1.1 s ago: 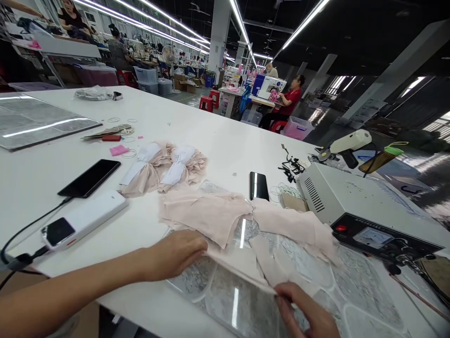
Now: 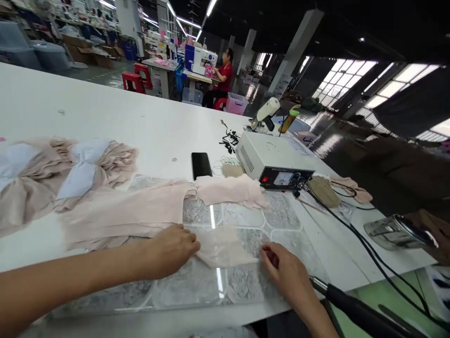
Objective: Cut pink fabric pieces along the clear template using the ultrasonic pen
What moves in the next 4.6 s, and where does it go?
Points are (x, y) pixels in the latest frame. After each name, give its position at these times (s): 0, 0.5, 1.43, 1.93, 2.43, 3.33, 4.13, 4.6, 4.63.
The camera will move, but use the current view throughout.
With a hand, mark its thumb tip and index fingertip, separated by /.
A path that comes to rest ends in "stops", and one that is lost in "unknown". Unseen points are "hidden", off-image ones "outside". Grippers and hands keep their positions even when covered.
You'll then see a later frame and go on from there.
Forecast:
ultrasonic pen with black handle: (366, 315) (366, 315) (366, 315) (366, 315) (387, 324) (355, 277) (335, 258) stops
tapered pink fabric piece: (219, 249) (230, 250) (232, 243) (234, 247) (229, 241) stops
left hand: (191, 248)/(188, 256) (230, 257)/(242, 252) (218, 253)/(243, 254) (231, 256)/(248, 253) (246, 267)/(258, 257) (247, 265)/(260, 258) (246, 263)/(256, 257) stops
right hand: (262, 252)/(260, 253) (270, 259)/(267, 267) (274, 260)/(271, 264) (280, 261)/(275, 257) (336, 306)/(337, 297) (374, 292)/(359, 272) (345, 266)/(339, 256) stops

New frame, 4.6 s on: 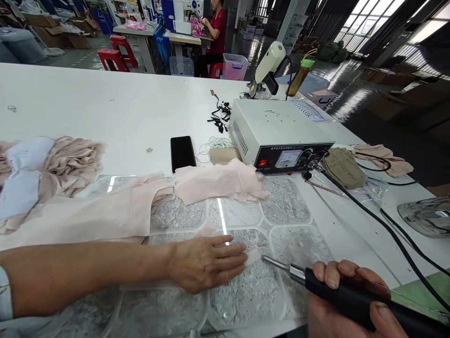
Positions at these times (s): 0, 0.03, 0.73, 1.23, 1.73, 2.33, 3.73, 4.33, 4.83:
ultrasonic pen with black handle: (360, 301) (360, 302) (370, 309) (373, 311) (376, 314) (369, 310) (352, 309) (358, 320) (363, 329)
right hand: (375, 299)/(364, 279) (375, 298)/(363, 279) (371, 300)/(361, 277) (371, 299)/(362, 278) (377, 307)/(369, 285) (363, 297)/(357, 287) (340, 291)/(335, 282) (348, 298)/(343, 293) (348, 305)/(343, 303)

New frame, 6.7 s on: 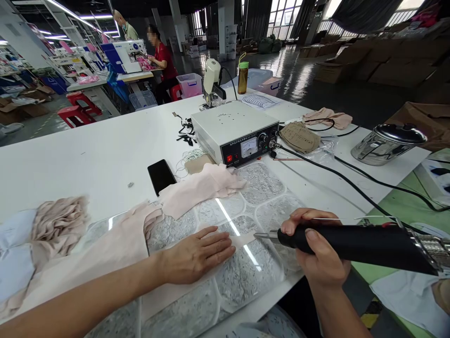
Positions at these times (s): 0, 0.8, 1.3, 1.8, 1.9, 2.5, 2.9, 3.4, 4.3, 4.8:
ultrasonic pen with black handle: (352, 243) (344, 241) (344, 239) (338, 237) (336, 236) (345, 237) (362, 234) (391, 230) (370, 231) (355, 232)
left hand: (218, 261)/(235, 250) (217, 262)/(229, 253) (218, 259)/(234, 252) (219, 259)/(237, 254) (219, 258)/(237, 253) (233, 257)/(243, 252) (235, 243)/(243, 246) (234, 256)/(251, 250) (232, 261)/(248, 252) (233, 262)/(236, 254)
right hand: (307, 228)/(307, 221) (308, 226)/(305, 219) (309, 226)/(306, 218) (310, 226)/(307, 218) (308, 224)/(306, 217) (319, 224)/(317, 214) (319, 221)/(318, 214) (325, 218)/(322, 212) stops

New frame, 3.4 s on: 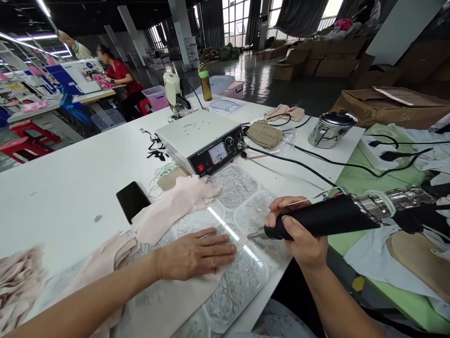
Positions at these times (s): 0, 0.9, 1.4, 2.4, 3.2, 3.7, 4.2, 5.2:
ultrasonic pen with black handle: (334, 215) (320, 219) (310, 223) (302, 225) (289, 240) (284, 240) (287, 241) (325, 229)
tapered pink fabric piece: (183, 286) (183, 286) (183, 286) (183, 286) (183, 286) (183, 286) (183, 286) (192, 294)
left hand: (218, 272)/(235, 260) (218, 278)/(232, 263) (219, 278)/(222, 268) (221, 278)/(237, 274) (220, 275)/(231, 273) (220, 274)/(228, 278) (219, 276)/(231, 280) (224, 278)/(229, 283)
right hand: (285, 215)/(283, 209) (285, 217)/(281, 208) (286, 218)/(282, 208) (286, 219)/(279, 207) (282, 236)/(273, 223) (276, 237)/(269, 226) (277, 238)/(273, 230) (282, 225)/(280, 214)

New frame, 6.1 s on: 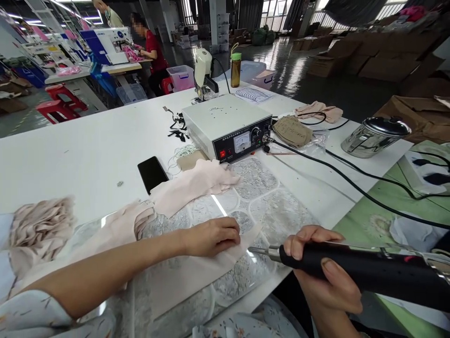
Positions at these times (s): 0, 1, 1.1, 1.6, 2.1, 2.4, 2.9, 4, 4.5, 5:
ultrasonic pen with black handle: (352, 268) (339, 272) (339, 273) (339, 274) (333, 278) (325, 275) (321, 273) (308, 273) (308, 273) (309, 270)
left hand: (237, 243)/(238, 248) (241, 245)/(240, 248) (241, 245)/(239, 248) (242, 245)/(240, 249) (233, 244)/(241, 247) (234, 247)/(241, 255) (241, 258)/(234, 254) (233, 259)/(237, 255) (238, 256)/(235, 252) (234, 256)/(238, 253)
right hand: (327, 258)/(316, 242) (328, 269)/(319, 251) (329, 271)/(317, 254) (333, 273)/(322, 255) (325, 278)/(316, 260) (323, 275)/(318, 263) (322, 276)/(315, 259) (318, 274)/(311, 262) (314, 270)/(309, 260) (318, 269)/(309, 252)

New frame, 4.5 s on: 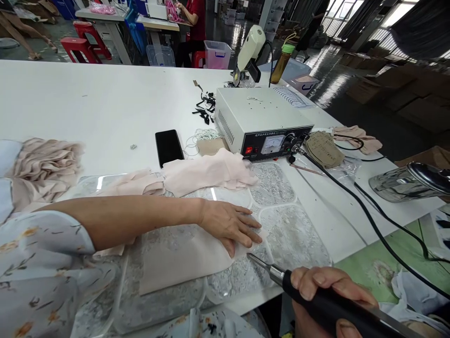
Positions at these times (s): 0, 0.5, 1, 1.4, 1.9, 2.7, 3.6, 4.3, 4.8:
ultrasonic pen with black handle: (334, 310) (332, 305) (337, 306) (338, 301) (336, 301) (323, 301) (317, 301) (370, 324) outside
left hand: (239, 257)/(238, 252) (233, 255)/(239, 254) (232, 256)/(240, 255) (232, 256)/(238, 255) (232, 256)/(239, 254) (237, 258)/(236, 254) (241, 261)/(237, 256) (237, 257)/(247, 252) (228, 279)/(246, 266)
right hand: (345, 310)/(339, 296) (344, 308)/(338, 287) (355, 311)/(347, 291) (351, 305)/(346, 287) (347, 301)/(340, 288) (335, 296)/(328, 288) (324, 296)/(318, 285) (366, 317)/(353, 294) (405, 337)/(393, 314)

